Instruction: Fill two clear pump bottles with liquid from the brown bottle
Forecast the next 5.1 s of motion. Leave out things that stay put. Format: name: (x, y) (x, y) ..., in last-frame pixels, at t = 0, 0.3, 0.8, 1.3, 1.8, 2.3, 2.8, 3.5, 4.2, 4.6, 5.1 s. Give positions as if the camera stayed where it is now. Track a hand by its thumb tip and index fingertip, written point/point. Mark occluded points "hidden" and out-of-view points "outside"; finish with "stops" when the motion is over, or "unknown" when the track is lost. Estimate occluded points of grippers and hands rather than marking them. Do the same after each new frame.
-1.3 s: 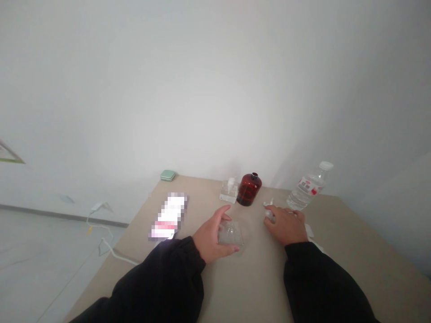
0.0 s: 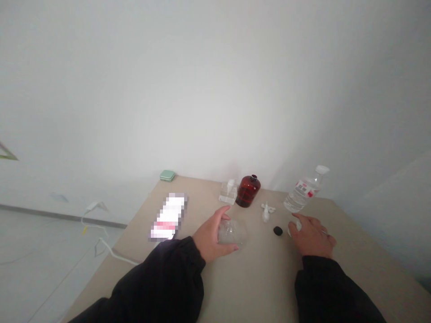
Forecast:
brown bottle: (248, 191) (248, 191) (248, 191) (267, 206) (268, 243) (262, 245) (260, 245) (260, 242) stops
clear square bottle: (230, 234) (229, 232) (227, 232) (228, 232) (231, 243) (231, 245) (232, 247) stops
left hand: (235, 249)/(228, 207) (233, 246)/(228, 207) (230, 246)/(227, 206) (231, 246)/(226, 205) (234, 259)/(234, 212) (236, 265)/(239, 216) (236, 265)/(241, 218) stops
right hand: (293, 221)/(294, 214) (259, 200)/(268, 187) (244, 192)/(255, 182) (267, 206)/(275, 188) (267, 254)/(262, 220) (266, 259)/(253, 226) (267, 256)/(253, 225) (268, 254)/(251, 224) stops

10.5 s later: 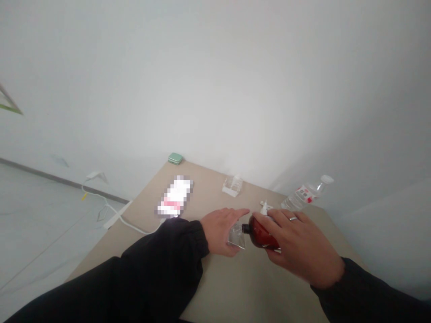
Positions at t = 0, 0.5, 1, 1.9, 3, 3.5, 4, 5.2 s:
brown bottle: (264, 231) (264, 231) (263, 231) (260, 230) (257, 229) (255, 230) (256, 230) (265, 186)
right hand: (268, 244)/(255, 216) (268, 242)/(254, 215) (268, 241)/(252, 214) (269, 234)/(251, 214) (265, 230)/(250, 217) (255, 224)/(248, 216) (258, 226)/(247, 216) (262, 185)/(275, 176)

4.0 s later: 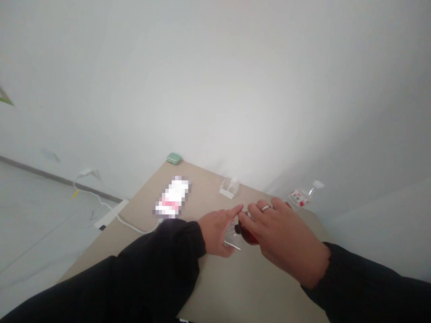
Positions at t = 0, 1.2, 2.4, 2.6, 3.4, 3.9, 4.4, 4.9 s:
brown bottle: (251, 230) (260, 189) (252, 192) stops
crumpled white tissue: hidden hidden (283, 234) (285, 233) (224, 224) (238, 230) (285, 228) (286, 230)
right hand: (253, 227)/(243, 216) (258, 187)/(270, 179) (288, 236)/(287, 231) (286, 235)/(284, 235) (230, 227)/(228, 228) (250, 236)/(240, 231) (290, 235)/(288, 224) (265, 212)/(257, 213)

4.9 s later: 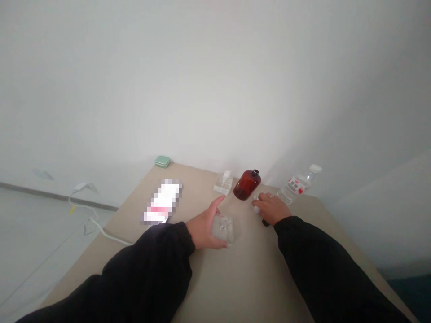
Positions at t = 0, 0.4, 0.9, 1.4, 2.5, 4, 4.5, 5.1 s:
clear square bottle: (223, 230) (223, 230) (222, 230) (222, 220) (224, 223) (224, 224) (225, 224) (225, 221)
white pump head: (257, 207) (264, 203) (233, 213) (226, 211) (229, 213) stops
left hand: (227, 249)/(222, 195) (226, 248)/(221, 195) (226, 248)/(221, 194) (227, 237)/(222, 192) (228, 234)/(235, 205) (229, 235)/(237, 208) (227, 234)/(237, 208) (229, 235)/(225, 196)
right hand: (262, 204)/(255, 206) (259, 204)/(260, 198) (233, 216)/(232, 208) (221, 217)/(222, 208) (232, 223)/(228, 207) (228, 221)/(225, 209) (224, 218)/(227, 215) (224, 218)/(221, 207)

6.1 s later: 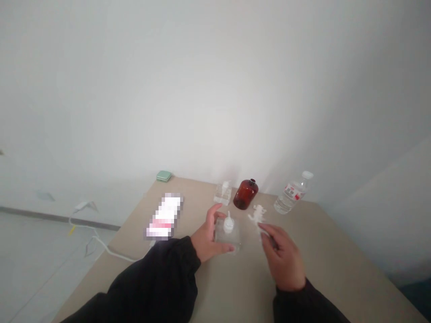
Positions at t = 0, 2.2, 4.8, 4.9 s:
crumpled white tissue: (259, 217) (242, 232) (240, 250) (240, 248)
left hand: (234, 251)/(220, 206) (233, 243)/(225, 213) (232, 250)/(227, 217) (228, 241)/(225, 213)
right hand: (265, 236)/(258, 227) (251, 222)/(230, 212) (243, 221)/(224, 216) (242, 221)/(223, 217)

